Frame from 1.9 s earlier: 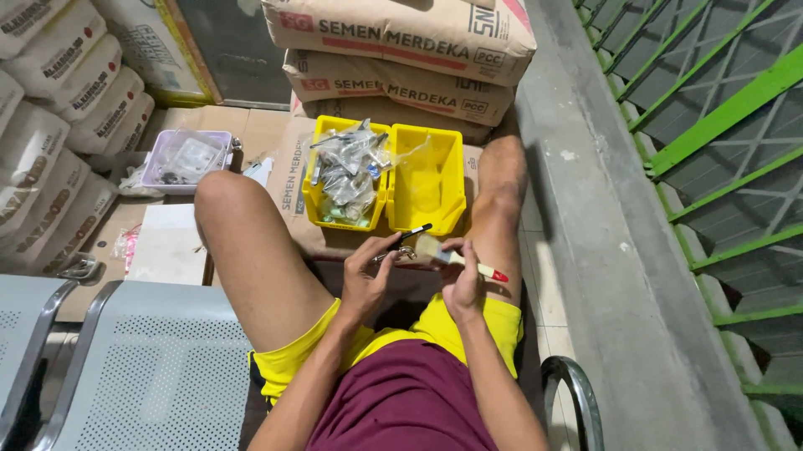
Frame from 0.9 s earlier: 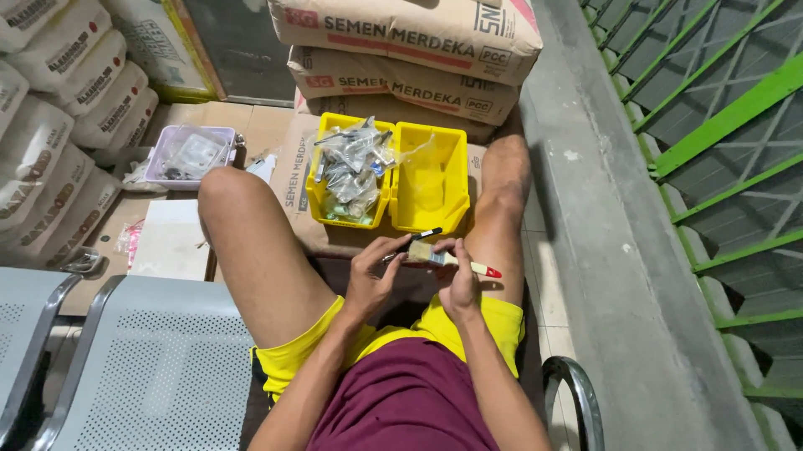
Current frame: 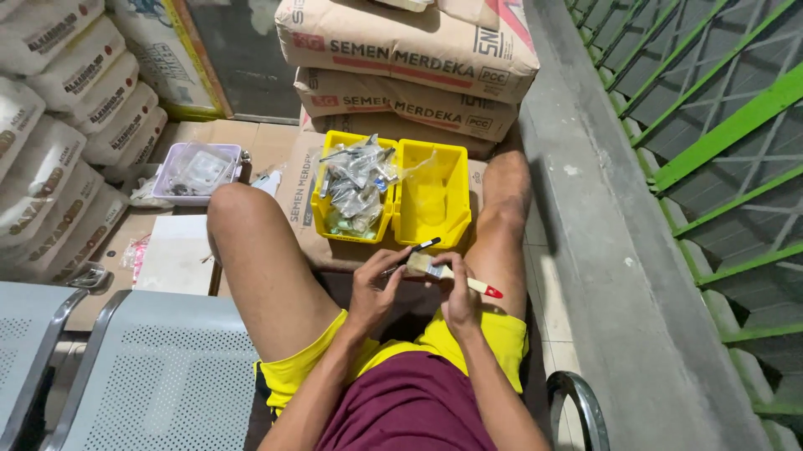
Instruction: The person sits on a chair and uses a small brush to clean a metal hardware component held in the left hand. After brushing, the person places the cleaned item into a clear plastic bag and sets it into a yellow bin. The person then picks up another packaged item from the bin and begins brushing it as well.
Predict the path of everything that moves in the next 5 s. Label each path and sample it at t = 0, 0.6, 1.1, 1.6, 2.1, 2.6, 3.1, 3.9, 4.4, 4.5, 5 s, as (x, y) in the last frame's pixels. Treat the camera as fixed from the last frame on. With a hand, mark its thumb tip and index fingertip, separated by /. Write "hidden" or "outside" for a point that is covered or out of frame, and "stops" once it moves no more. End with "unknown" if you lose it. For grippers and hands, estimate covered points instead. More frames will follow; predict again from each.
small paintbrush with red tip: (453, 276) (460, 272) (451, 278) (456, 277) (464, 272) (457, 275) (456, 271) (464, 272) (473, 269) (471, 269) (454, 275)
right hand: (458, 254)/(435, 264) (469, 251)/(447, 257) (452, 259)/(431, 255) (462, 258)/(438, 259) (469, 253)/(447, 250) (462, 252)/(440, 257) (465, 251)/(443, 257) (475, 249)/(452, 250) (487, 247)/(463, 247) (484, 248)/(462, 248) (459, 251)/(436, 256)

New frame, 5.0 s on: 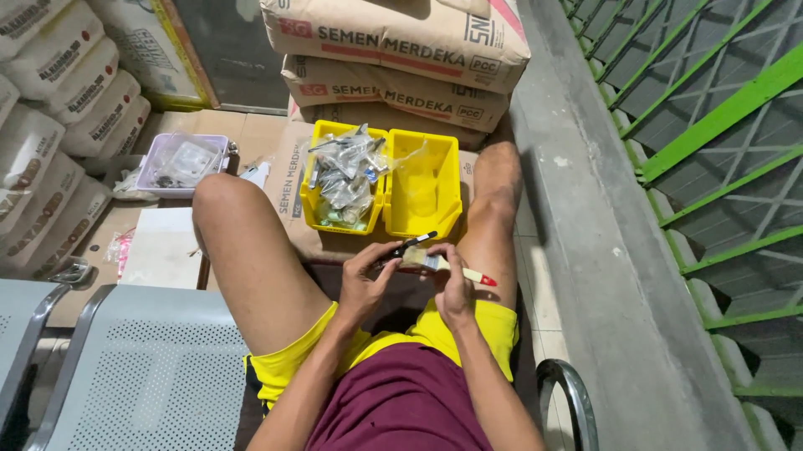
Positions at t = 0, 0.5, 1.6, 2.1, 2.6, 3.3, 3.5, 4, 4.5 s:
right hand: (454, 243)/(431, 248) (453, 243)/(432, 248) (448, 243)/(428, 248) (452, 243)/(431, 246) (476, 240)/(453, 238) (457, 248)/(436, 246) (473, 246)/(449, 241) (457, 253)/(439, 251) (460, 248)/(438, 247)

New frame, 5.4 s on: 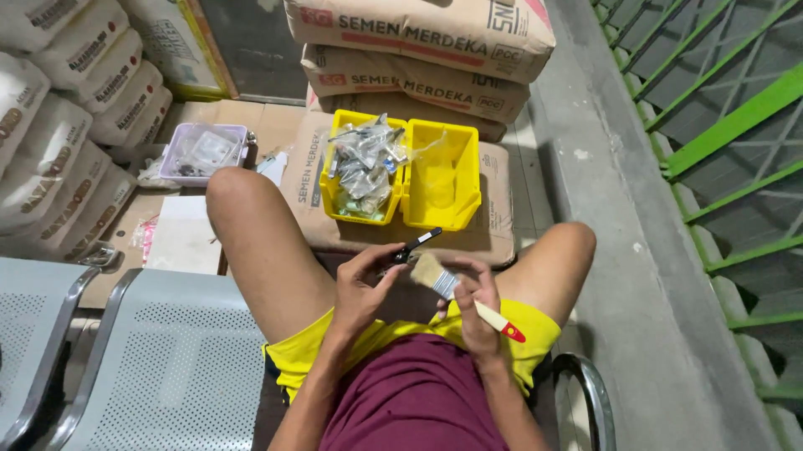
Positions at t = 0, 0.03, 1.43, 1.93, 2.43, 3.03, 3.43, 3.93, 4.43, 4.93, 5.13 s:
metal faucet with black lever: (406, 252) (410, 258) (415, 271) (416, 265) (422, 270) (416, 262) (426, 257) (414, 257) (415, 252) (419, 253) (415, 258)
small paintbrush with red tip: (464, 296) (468, 292) (497, 287) (461, 314) (476, 308) (468, 311) (447, 314) (463, 307) (448, 310) (450, 316) (464, 306)
left hand: (406, 267)/(406, 247) (408, 273)/(408, 253) (410, 280)/(413, 259) (405, 277)/(412, 261) (416, 281)/(427, 280) (411, 278)/(408, 245) (408, 289)/(412, 251) (407, 284)/(404, 249) stops
right hand: (458, 282)/(452, 265) (461, 280)/(459, 260) (517, 265)/(497, 266) (443, 303)/(450, 290) (455, 292)/(459, 283) (445, 300)/(446, 288) (422, 309)/(420, 302) (442, 301)/(438, 293) (428, 305)/(425, 297) (429, 308)/(426, 301) (445, 297)/(442, 290)

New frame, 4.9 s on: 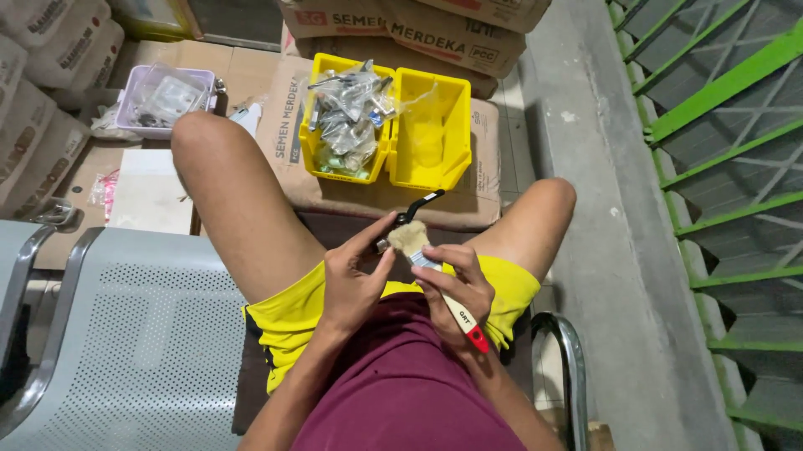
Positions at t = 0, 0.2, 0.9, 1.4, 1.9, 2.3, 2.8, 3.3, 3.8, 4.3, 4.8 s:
metal faucet with black lever: (405, 217) (402, 222) (398, 214) (411, 218) (415, 214) (414, 213) (422, 221) (398, 242) stops
small paintbrush with red tip: (438, 283) (453, 272) (452, 273) (440, 274) (443, 274) (444, 278) (460, 275) (464, 274) (455, 281) (451, 287) (455, 280)
left hand: (393, 251)/(392, 214) (393, 248)/(390, 214) (387, 246)/(384, 207) (391, 246)/(396, 208) (389, 245)/(398, 209) (388, 243)/(396, 216) (398, 255)/(405, 226) (399, 252)/(411, 230) (390, 245)/(404, 228) (389, 243)/(410, 226) (391, 249)/(411, 219)
right hand: (417, 275)/(413, 267) (433, 263)/(430, 255) (437, 264)/(433, 254) (422, 268)/(417, 255) (430, 268)/(424, 253) (427, 271)/(422, 256) (449, 263)/(441, 250) (459, 270)/(449, 254) (437, 278)/(428, 269) (438, 281)/(423, 275) (445, 274)/(428, 267)

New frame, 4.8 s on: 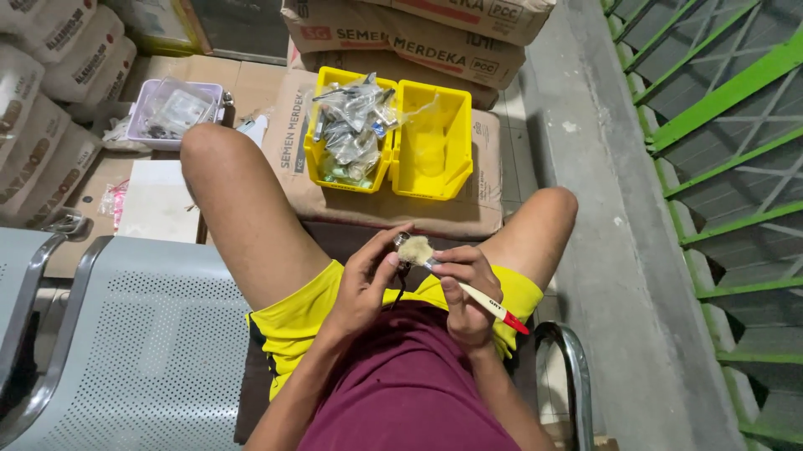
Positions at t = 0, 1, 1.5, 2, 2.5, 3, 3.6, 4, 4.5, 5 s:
metal faucet with black lever: (400, 246) (405, 256) (410, 260) (411, 260) (402, 257) (405, 251) (404, 254) (390, 275) (382, 270) (379, 289)
small paintbrush with red tip: (457, 282) (467, 282) (478, 280) (486, 271) (472, 285) (470, 277) (472, 277) (468, 287) (481, 277) (457, 289)
left hand: (394, 252)/(413, 222) (400, 273)/(422, 235) (406, 276)/(430, 239) (407, 272)/(430, 241) (410, 274)/(419, 221) (417, 279)/(418, 220) (426, 285)/(428, 237) (410, 294)/(426, 223) (409, 276)/(413, 221) (411, 292)/(420, 241)
right hand: (447, 276)/(431, 269) (462, 278)/(442, 274) (471, 277)/(454, 276) (478, 264)/(461, 261) (461, 277)/(444, 276) (461, 269)/(444, 268) (465, 270)/(447, 271) (460, 281)/(440, 280) (484, 270)/(459, 268) (450, 284)/(428, 283)

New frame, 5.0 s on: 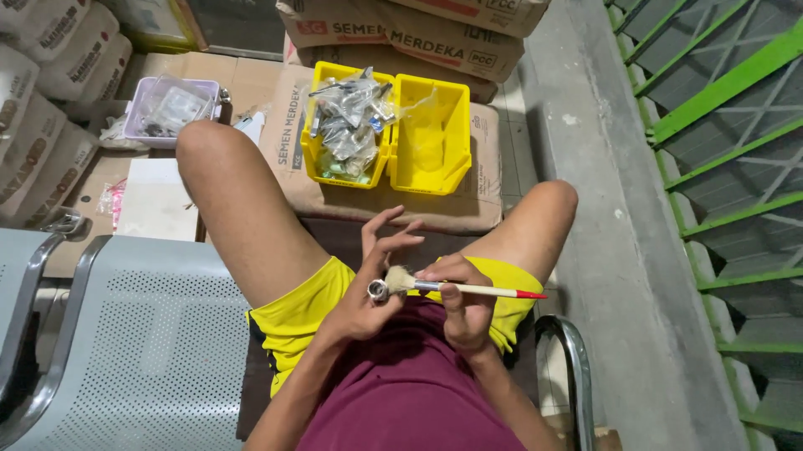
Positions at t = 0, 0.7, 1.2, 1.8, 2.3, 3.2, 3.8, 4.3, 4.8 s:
metal faucet with black lever: (379, 288) (350, 277) (343, 270) (350, 278) (338, 267) (375, 230) (373, 233) (380, 238) (399, 243)
small paintbrush with red tip: (457, 288) (427, 297) (419, 297) (424, 282) (417, 298) (435, 268) (439, 266) (452, 262) (464, 260)
left hand: (411, 291)/(420, 240) (345, 258)/(379, 240) (331, 257)/(356, 232) (334, 262)/(360, 232) (335, 235)/(363, 252) (376, 232)/(383, 215) (362, 226)/(364, 215) (366, 229)/(364, 229) (387, 241)/(397, 234)
right hand: (450, 283)/(428, 282) (414, 294)/(398, 289) (404, 297)/(389, 294) (417, 277)/(397, 279) (397, 297)/(384, 290) (423, 262)/(412, 256) (429, 260)/(420, 261) (439, 263)/(435, 259) (449, 256)/(449, 244)

